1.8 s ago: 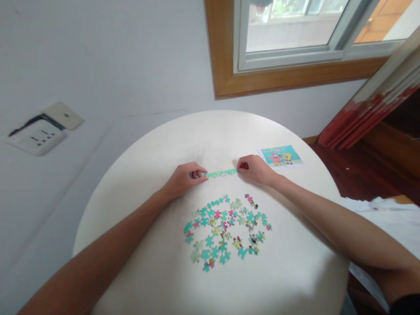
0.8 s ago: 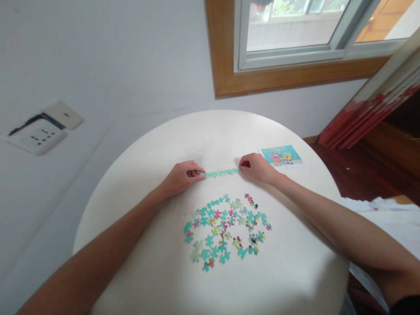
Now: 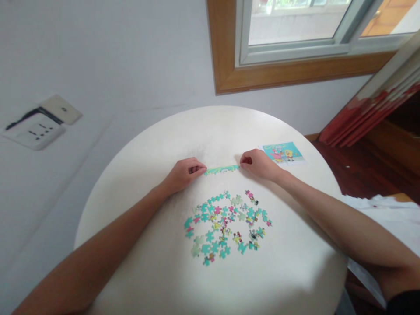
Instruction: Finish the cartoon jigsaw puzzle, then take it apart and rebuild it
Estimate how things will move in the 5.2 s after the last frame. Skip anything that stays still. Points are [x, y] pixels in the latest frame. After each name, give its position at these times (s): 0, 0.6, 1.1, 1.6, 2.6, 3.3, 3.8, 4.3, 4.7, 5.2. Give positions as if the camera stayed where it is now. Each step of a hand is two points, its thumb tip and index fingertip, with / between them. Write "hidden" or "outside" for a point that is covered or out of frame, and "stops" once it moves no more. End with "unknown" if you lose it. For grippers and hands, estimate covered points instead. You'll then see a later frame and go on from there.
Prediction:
right hand: [245, 166]/[242, 168] [244, 166]/[242, 168] [243, 165]/[242, 168] [244, 165]/[242, 168] [247, 162]/[241, 167] [248, 161]/[241, 165] [251, 159]/[249, 163] [251, 163]/[249, 166] stops

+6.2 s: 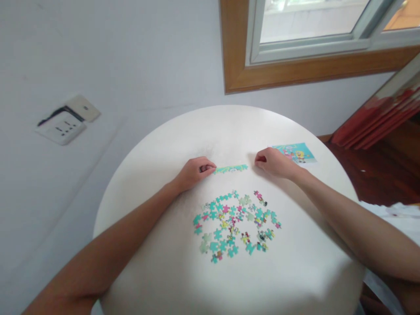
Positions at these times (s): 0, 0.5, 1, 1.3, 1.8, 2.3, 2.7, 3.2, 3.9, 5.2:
pale blue and white puzzle piece: [253, 207] [253, 207] [253, 207] [253, 207] [249, 194] [245, 181] [241, 171] [238, 171] [234, 175] [234, 175]
left hand: [214, 170]/[216, 170] [213, 169]/[216, 170] [213, 168]/[215, 169] [213, 168]/[215, 169] [213, 168]/[216, 170] [213, 168]/[215, 169] [219, 174]/[226, 169] [222, 182]/[230, 171] [223, 182]/[229, 172] [226, 183]/[232, 172]
right hand: [260, 164]/[258, 167] [260, 164]/[258, 168] [259, 164]/[257, 168] [250, 166]/[248, 170] [256, 202]/[257, 207] [254, 207]/[252, 208] [242, 173]/[242, 174] [242, 174]/[238, 175] [236, 177]/[234, 172] [251, 169]/[236, 172]

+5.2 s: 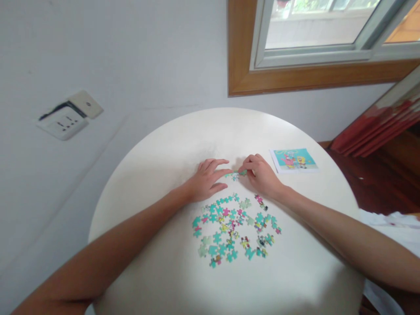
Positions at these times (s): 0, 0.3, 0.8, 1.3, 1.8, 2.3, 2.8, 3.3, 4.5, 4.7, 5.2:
teal puzzle piece with white markings: [236, 198] [236, 198] [236, 198] [236, 198] [236, 195] [247, 166] [243, 173] [244, 171] [243, 174] [241, 174] [240, 177]
right hand: [252, 172]/[238, 175] [257, 166]/[245, 168] [257, 166]/[245, 167] [238, 192]/[238, 194] [240, 199]/[238, 197] [251, 166]/[247, 167] [247, 171]/[246, 175] [250, 170]/[247, 173] [249, 172]/[244, 174] [247, 173]/[242, 176] [245, 178]/[241, 181]

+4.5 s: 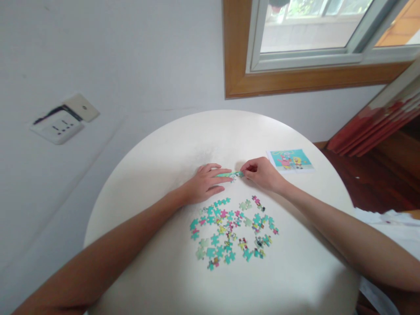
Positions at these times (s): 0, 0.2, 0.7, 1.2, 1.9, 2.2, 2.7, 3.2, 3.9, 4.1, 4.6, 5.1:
right hand: [246, 174]/[241, 175] [244, 175]/[239, 177] [242, 179]/[238, 182] [242, 181]/[238, 183] [245, 176]/[234, 179] [250, 175]/[236, 178] [250, 175]/[235, 179] [250, 175]/[235, 179] [248, 175]/[235, 180] [248, 176]/[235, 181] [248, 174]/[236, 178] [250, 170]/[239, 174]

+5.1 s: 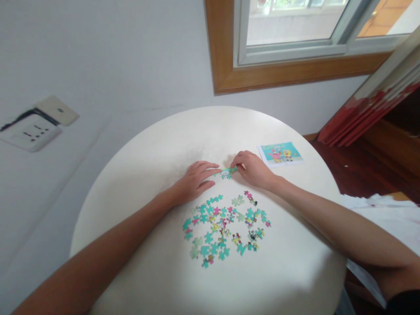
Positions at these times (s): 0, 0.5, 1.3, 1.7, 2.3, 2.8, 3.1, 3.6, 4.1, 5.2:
light teal patterned puzzle piece: [197, 209] [197, 209] [197, 209] [197, 209] [197, 209] [197, 209] [212, 190] [215, 188] [227, 180] [231, 177]
left hand: [214, 182]/[223, 172] [214, 181]/[221, 171] [214, 181]/[222, 172] [213, 184]/[218, 177] [191, 212]/[197, 210] [197, 211]/[196, 209] [213, 197]/[210, 191] [216, 194]/[215, 187] [213, 182]/[223, 175] [219, 186]/[223, 180]
right hand: [241, 166]/[231, 170] [242, 166]/[232, 170] [247, 195]/[249, 193] [250, 196]/[250, 196] [248, 189]/[251, 191] [242, 180]/[248, 184] [228, 186]/[226, 187] [220, 196]/[216, 196] [230, 182]/[227, 181] [236, 181]/[234, 180]

